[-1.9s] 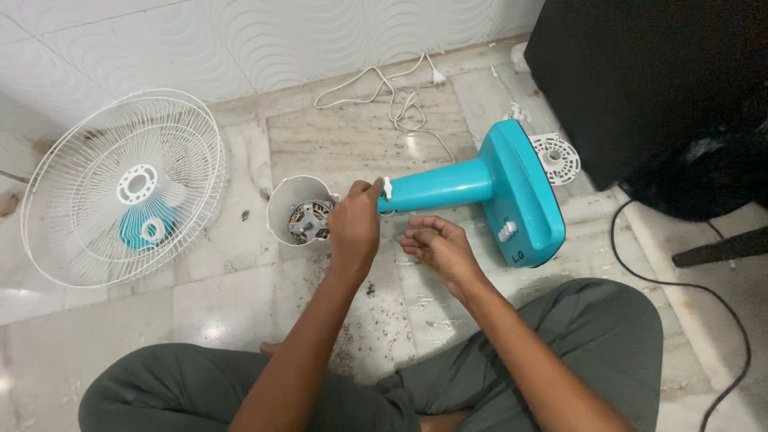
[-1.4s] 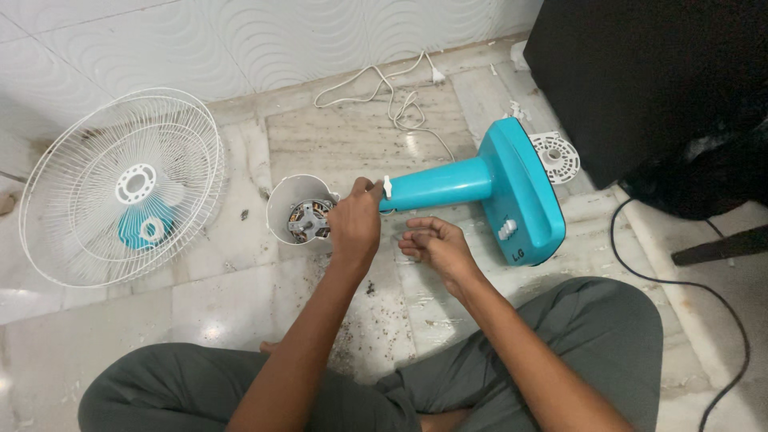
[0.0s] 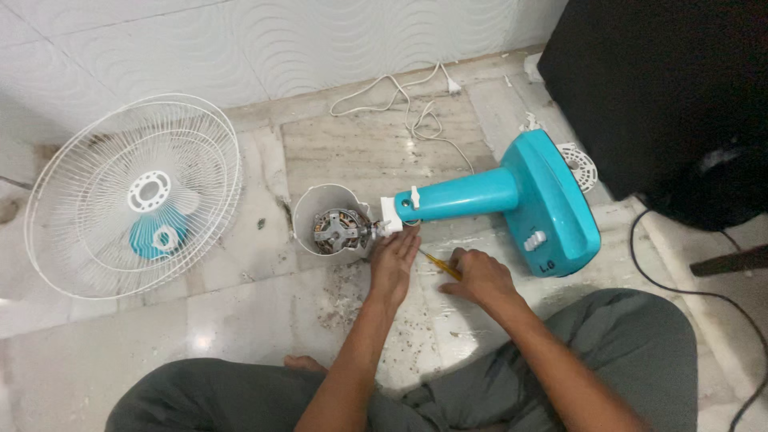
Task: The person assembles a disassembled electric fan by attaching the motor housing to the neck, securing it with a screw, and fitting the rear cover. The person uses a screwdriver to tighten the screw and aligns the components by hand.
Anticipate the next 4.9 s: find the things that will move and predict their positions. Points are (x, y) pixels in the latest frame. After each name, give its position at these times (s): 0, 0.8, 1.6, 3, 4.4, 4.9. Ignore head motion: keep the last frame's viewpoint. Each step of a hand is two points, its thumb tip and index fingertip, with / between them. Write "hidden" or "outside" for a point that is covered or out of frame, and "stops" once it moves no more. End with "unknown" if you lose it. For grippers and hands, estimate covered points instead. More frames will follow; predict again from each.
yellow-handled screwdriver: (443, 266) (440, 269) (426, 190) (412, 184) hidden hidden
right hand: (445, 293)/(456, 271) (449, 283)/(453, 270) (426, 198)/(433, 180) (399, 188)/(421, 178) (401, 191)/(409, 188) (401, 208)/(407, 185)

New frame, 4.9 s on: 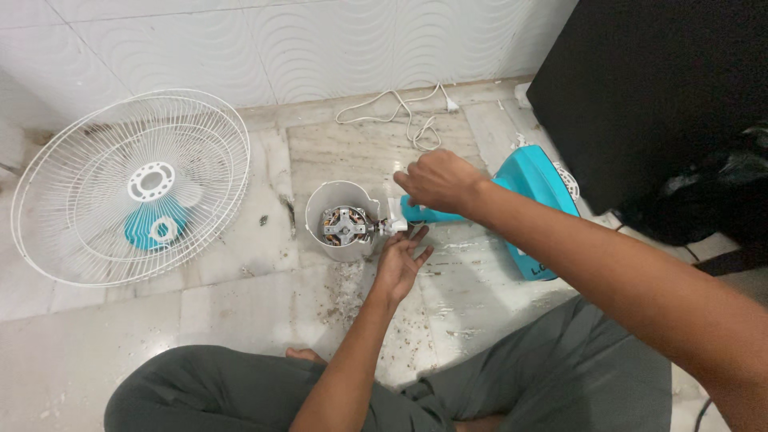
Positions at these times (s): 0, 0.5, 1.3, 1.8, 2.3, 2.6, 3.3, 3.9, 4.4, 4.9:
right hand: (413, 204)/(420, 183) (420, 192)/(429, 190) (417, 180)/(423, 183) (415, 185)/(416, 182) (414, 201)/(427, 188) (412, 191)/(414, 189) (417, 199)/(431, 179) (428, 199)/(439, 183) (419, 192)/(416, 185) (420, 193)/(422, 178)

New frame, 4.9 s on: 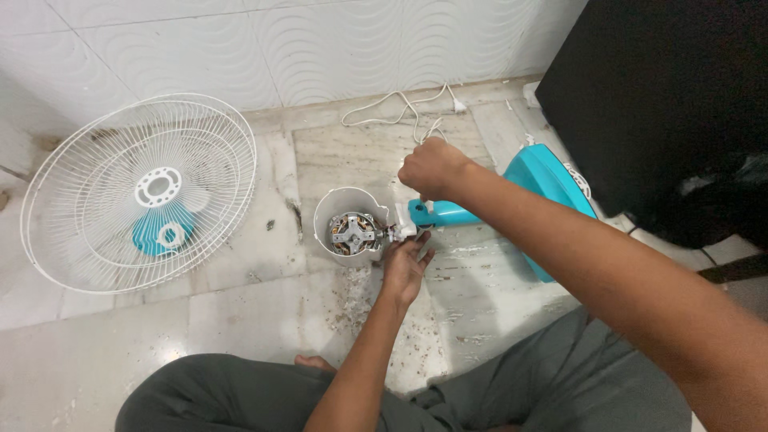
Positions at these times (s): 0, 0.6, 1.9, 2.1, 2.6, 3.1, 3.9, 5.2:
left hand: (418, 245)/(414, 227) (420, 245)/(413, 229) (421, 246)/(416, 228) (420, 246)/(414, 230) (419, 246)/(413, 228) (414, 229)/(416, 223) stops
right hand: (427, 198)/(429, 182) (435, 195)/(429, 188) (435, 196)/(427, 190) (427, 183)/(433, 186) (426, 207)/(433, 191) (438, 199)/(432, 193) (435, 204)/(431, 197) (424, 200)/(419, 194)

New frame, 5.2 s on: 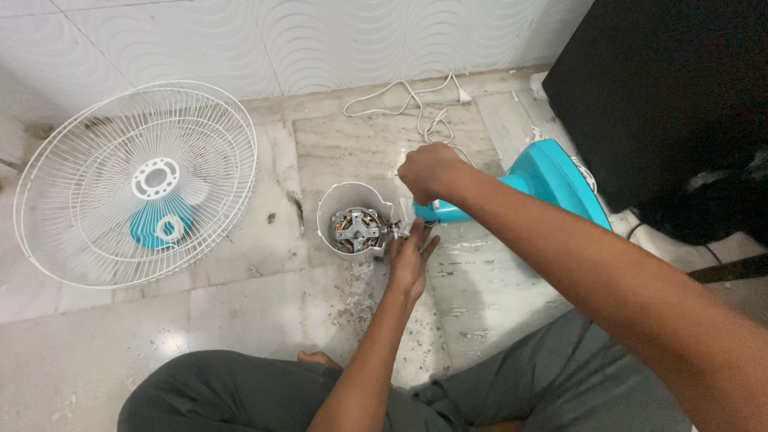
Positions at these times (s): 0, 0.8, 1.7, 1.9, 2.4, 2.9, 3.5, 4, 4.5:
teal fan stand with base: (535, 184) (535, 184) (535, 184) (535, 184) (554, 204) (563, 196) (574, 212) (585, 220) (591, 226)
yellow-handled screwdriver: hidden hidden hidden (442, 199) (456, 207) (471, 215) (476, 224) (478, 233) (485, 227)
left hand: (420, 223)/(418, 216) (421, 221)/(421, 215) (421, 224)/(422, 219) (422, 228)/(417, 216) (423, 231)/(422, 222) (424, 229)/(414, 220) (424, 228)/(417, 226) (414, 236)/(411, 235) (423, 237)/(404, 231)
right hand: (430, 194)/(424, 187) (440, 195)/(431, 190) (443, 201)/(438, 187) (460, 203)/(452, 187) (478, 229)/(472, 193) (480, 224)/(466, 196) (480, 241)/(468, 213) (470, 250)/(466, 212) (480, 244)/(479, 214)

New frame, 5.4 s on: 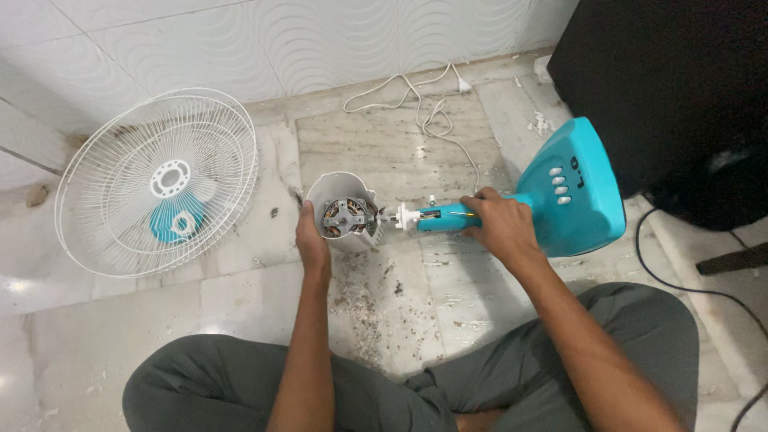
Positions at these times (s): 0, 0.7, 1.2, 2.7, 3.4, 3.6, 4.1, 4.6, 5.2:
teal fan stand with base: (536, 204) (522, 203) (526, 198) (533, 202) (521, 196) stops
fan motor in white housing: (344, 212) (351, 214) (356, 217) (357, 217) (357, 216) (357, 214) (355, 216) (354, 212) (364, 184)
yellow-handled screwdriver: (469, 215) (459, 215) (468, 212) (474, 207) (424, 263) (421, 255) (419, 260) (433, 246) (440, 217)
left hand: (305, 202)/(310, 198) (312, 206)/(316, 201) (314, 209)/(326, 204) (315, 210)/(322, 205) (313, 208)/(324, 203) (310, 208)/(323, 199) (320, 207)/(320, 191) (314, 203)/(322, 188) (324, 162)/(335, 158)
right hand: (468, 236)/(464, 202) (458, 237)/(452, 203) (463, 235)/(457, 202) (471, 234)/(462, 205) (421, 273)/(422, 263) (426, 260)/(420, 251) (423, 268)/(418, 258) (438, 252)/(428, 236) (445, 234)/(431, 214)

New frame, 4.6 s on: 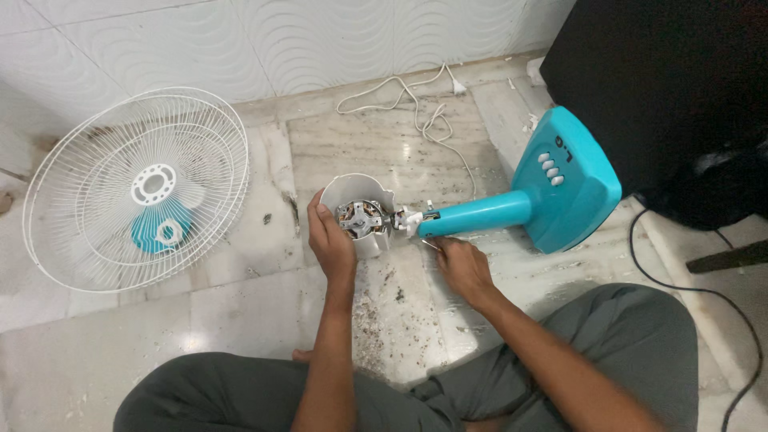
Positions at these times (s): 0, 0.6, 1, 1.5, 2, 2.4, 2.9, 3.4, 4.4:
fan motor in white housing: (358, 215) (365, 186) (367, 180) (364, 192) (359, 215) (363, 213) (351, 212) (355, 211) (354, 207)
yellow-handled screwdriver: (436, 247) (442, 218) (440, 235) (438, 258) (474, 260) (477, 252) (465, 251) (456, 264) (429, 241)
left hand: (319, 206)/(325, 190) (326, 164)/(335, 160) (327, 149)/(334, 152) (325, 172)/(333, 168) (327, 213)/(323, 197) (328, 214)/(328, 204) (315, 207)/(319, 205) (320, 204)/(326, 203) (361, 208)/(344, 174)
right hand: (441, 254)/(430, 238) (447, 236)/(432, 216) (442, 247)/(425, 216) (403, 271)/(377, 255) (467, 217)/(472, 223) (484, 201)/(485, 216) (480, 202)/(475, 215) (459, 210)/(459, 217) (428, 258)/(422, 239)

